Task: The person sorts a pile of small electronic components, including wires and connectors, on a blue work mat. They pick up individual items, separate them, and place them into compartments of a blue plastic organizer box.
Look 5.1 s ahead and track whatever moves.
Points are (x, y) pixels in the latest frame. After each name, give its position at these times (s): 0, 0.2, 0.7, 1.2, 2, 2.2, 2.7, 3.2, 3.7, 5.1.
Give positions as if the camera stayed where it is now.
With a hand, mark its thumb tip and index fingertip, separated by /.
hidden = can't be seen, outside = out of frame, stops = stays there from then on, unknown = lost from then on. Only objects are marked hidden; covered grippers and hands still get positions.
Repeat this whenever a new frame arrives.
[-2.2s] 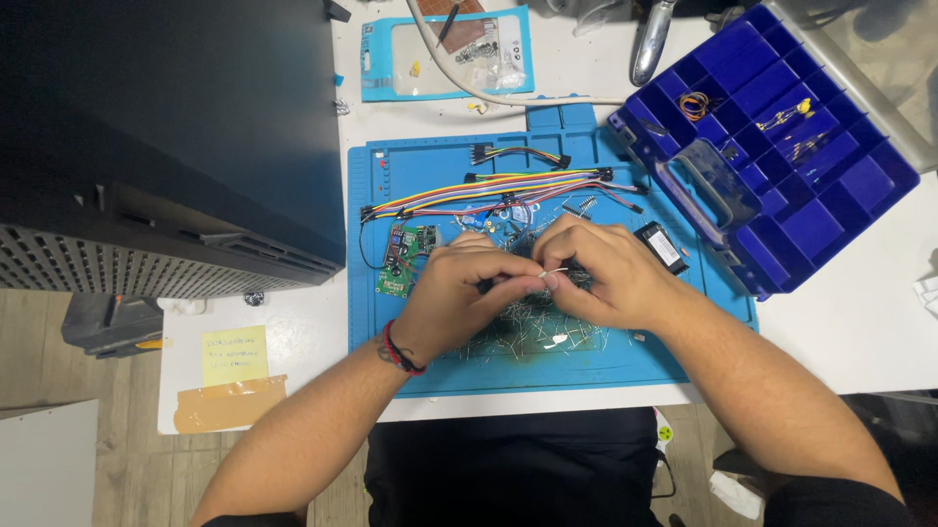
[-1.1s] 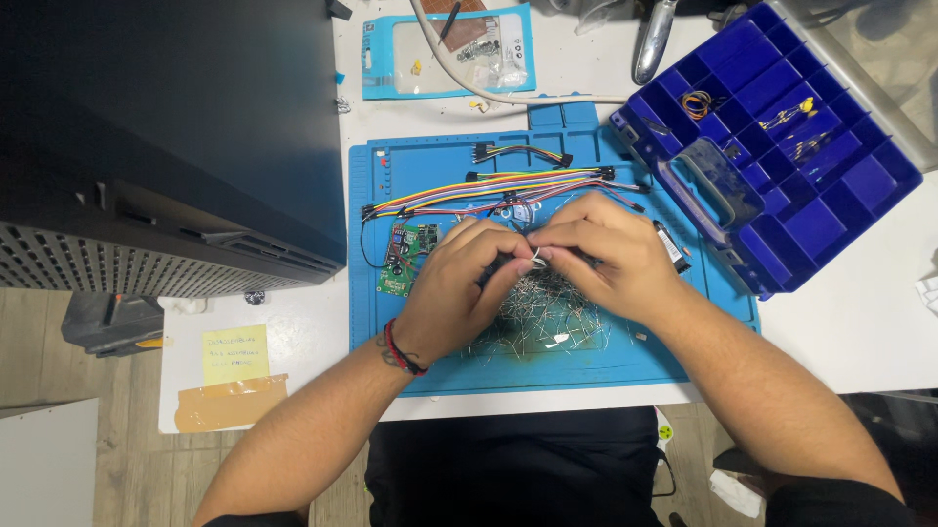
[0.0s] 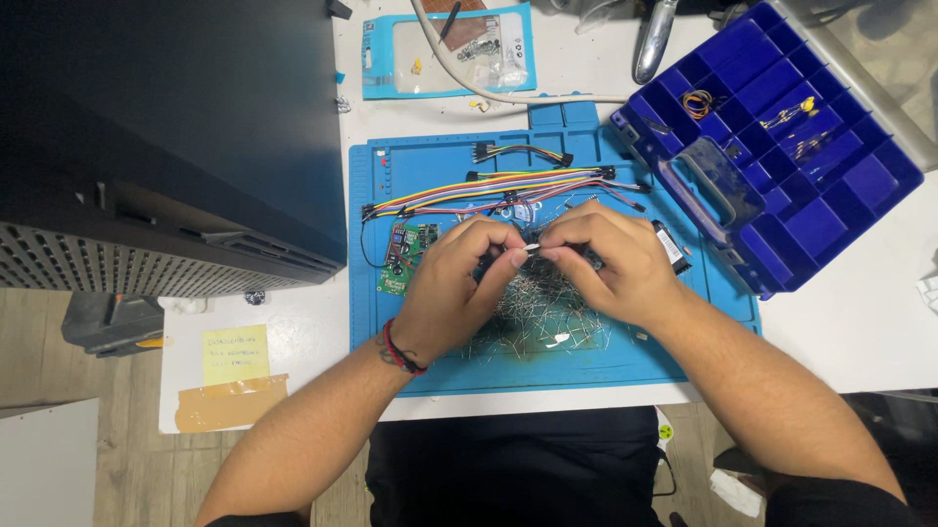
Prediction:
short white wire: (532, 247) (533, 245) (551, 228) (710, 90) (689, 96) (689, 99) stops
left hand: (520, 253)/(522, 249) (520, 252)/(519, 248) (529, 258)/(526, 227) (538, 274)/(534, 237) (534, 270)/(530, 236) (527, 262)/(527, 233) (471, 227)/(486, 205) (415, 229)/(444, 216) (460, 251)/(437, 254) (475, 213)/(464, 203)
right hand: (546, 245)/(543, 245) (546, 246)/(545, 247) (565, 220)/(557, 226) (737, 95)/(735, 83) (678, 133)/(688, 110) (658, 130)/(704, 91) (649, 128)/(692, 97) (647, 137)/(693, 97) (620, 157)/(627, 142) (577, 178)/(573, 173)

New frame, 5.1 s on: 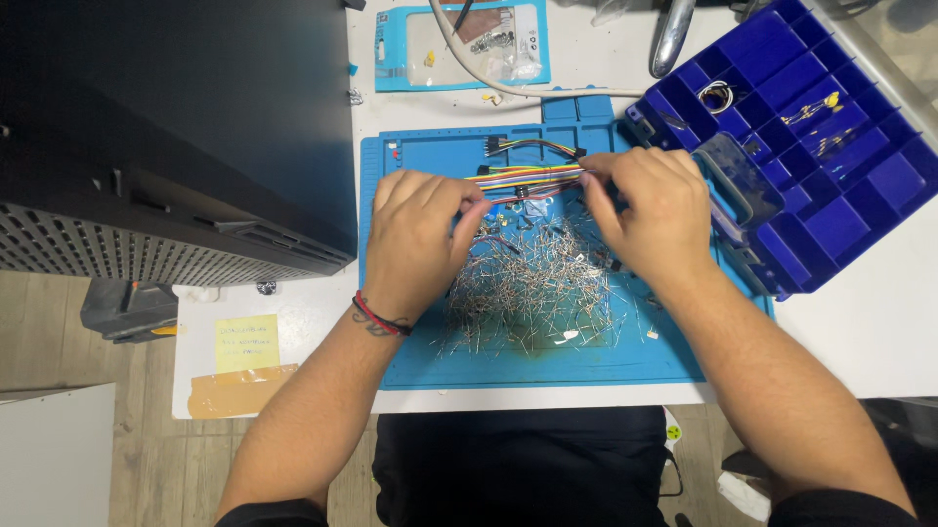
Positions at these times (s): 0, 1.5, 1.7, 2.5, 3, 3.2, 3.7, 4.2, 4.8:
small teal component with leads: hidden hidden hidden (497, 242) (498, 237) (501, 230) (522, 214) (688, 95) (668, 112)
left hand: (486, 207)/(475, 197) (472, 228)/(470, 211) (472, 230)/(473, 221) (472, 238)/(473, 226) (476, 240)/(473, 231) (480, 234)/(478, 230) (499, 223)/(501, 214) (506, 231)/(506, 216) (444, 217)/(476, 197)
right hand: (590, 172)/(586, 167) (514, 233)/(515, 208) (516, 231)/(516, 213) (516, 233)/(518, 218) (519, 233)/(527, 224) (517, 237)/(527, 224) (542, 214)/(542, 208) (708, 118)/(716, 119) (705, 138)/(694, 89)

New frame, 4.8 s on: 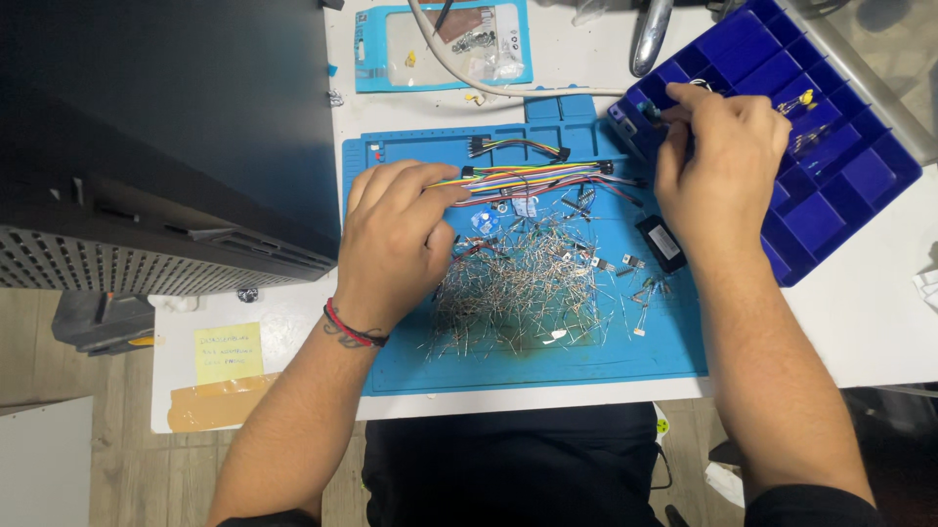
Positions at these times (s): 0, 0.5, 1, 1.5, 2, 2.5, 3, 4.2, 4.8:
small dark connector with thin wires: hidden hidden hidden hidden (489, 247) (514, 232) (521, 225) (513, 227) (519, 238)
left hand: (429, 220)/(460, 199) (429, 222)/(435, 212) (469, 248)/(467, 239) (472, 257)/(471, 239) (473, 248)/(464, 247) (463, 231)/(472, 216) (447, 233)/(453, 233) (497, 238)/(497, 238) (510, 254)/(508, 226)
right hand: (685, 137)/(674, 88) (645, 135)/(647, 106) (551, 205)/(543, 194) (493, 255)/(495, 236) (498, 248)/(509, 245) (520, 225)/(529, 225) (528, 215)/(538, 216) (524, 222)/(527, 220) (524, 239)/(531, 234)

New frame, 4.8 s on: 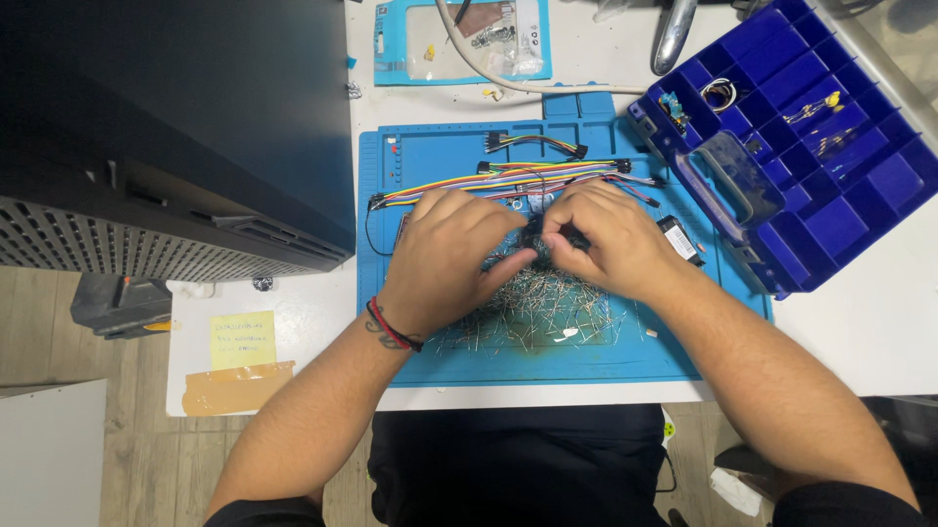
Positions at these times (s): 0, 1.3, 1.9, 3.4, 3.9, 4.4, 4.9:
small dark connector with thin wires: (536, 234) (694, 119) (700, 94) (687, 113) stops
left hand: (527, 250)/(525, 222) (535, 246)/(531, 226) (536, 248)/(531, 232) (513, 277)/(510, 261) (510, 267)/(506, 257) (521, 255)/(514, 260) (519, 240)/(519, 239)
right hand: (541, 236)/(548, 231) (716, 115)/(718, 125) (723, 98)/(725, 105) (579, 221)/(579, 221) (585, 212)/(584, 208) (712, 196)/(723, 190) (670, 255)/(684, 238)

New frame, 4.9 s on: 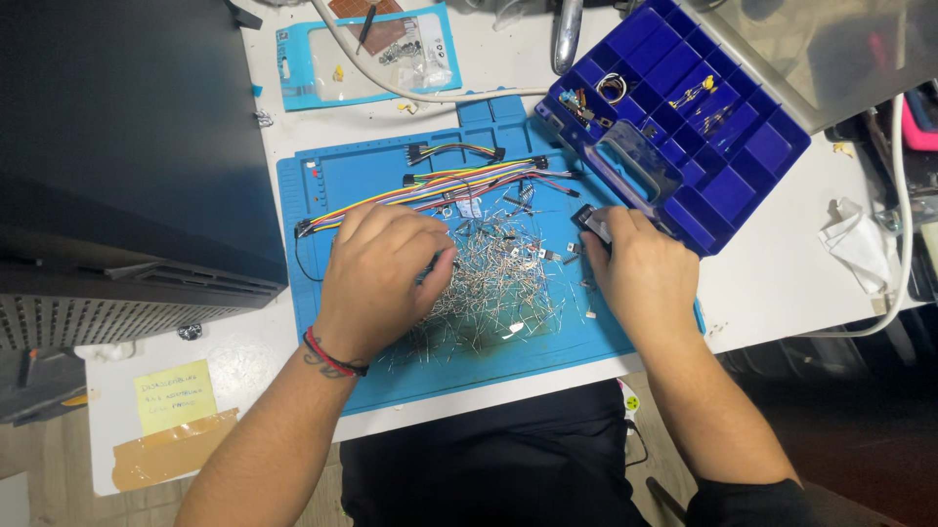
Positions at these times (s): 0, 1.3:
black module with white label: (595, 225) (695, 220)
right hand: (593, 241)/(603, 224) (731, 241)/(733, 236)

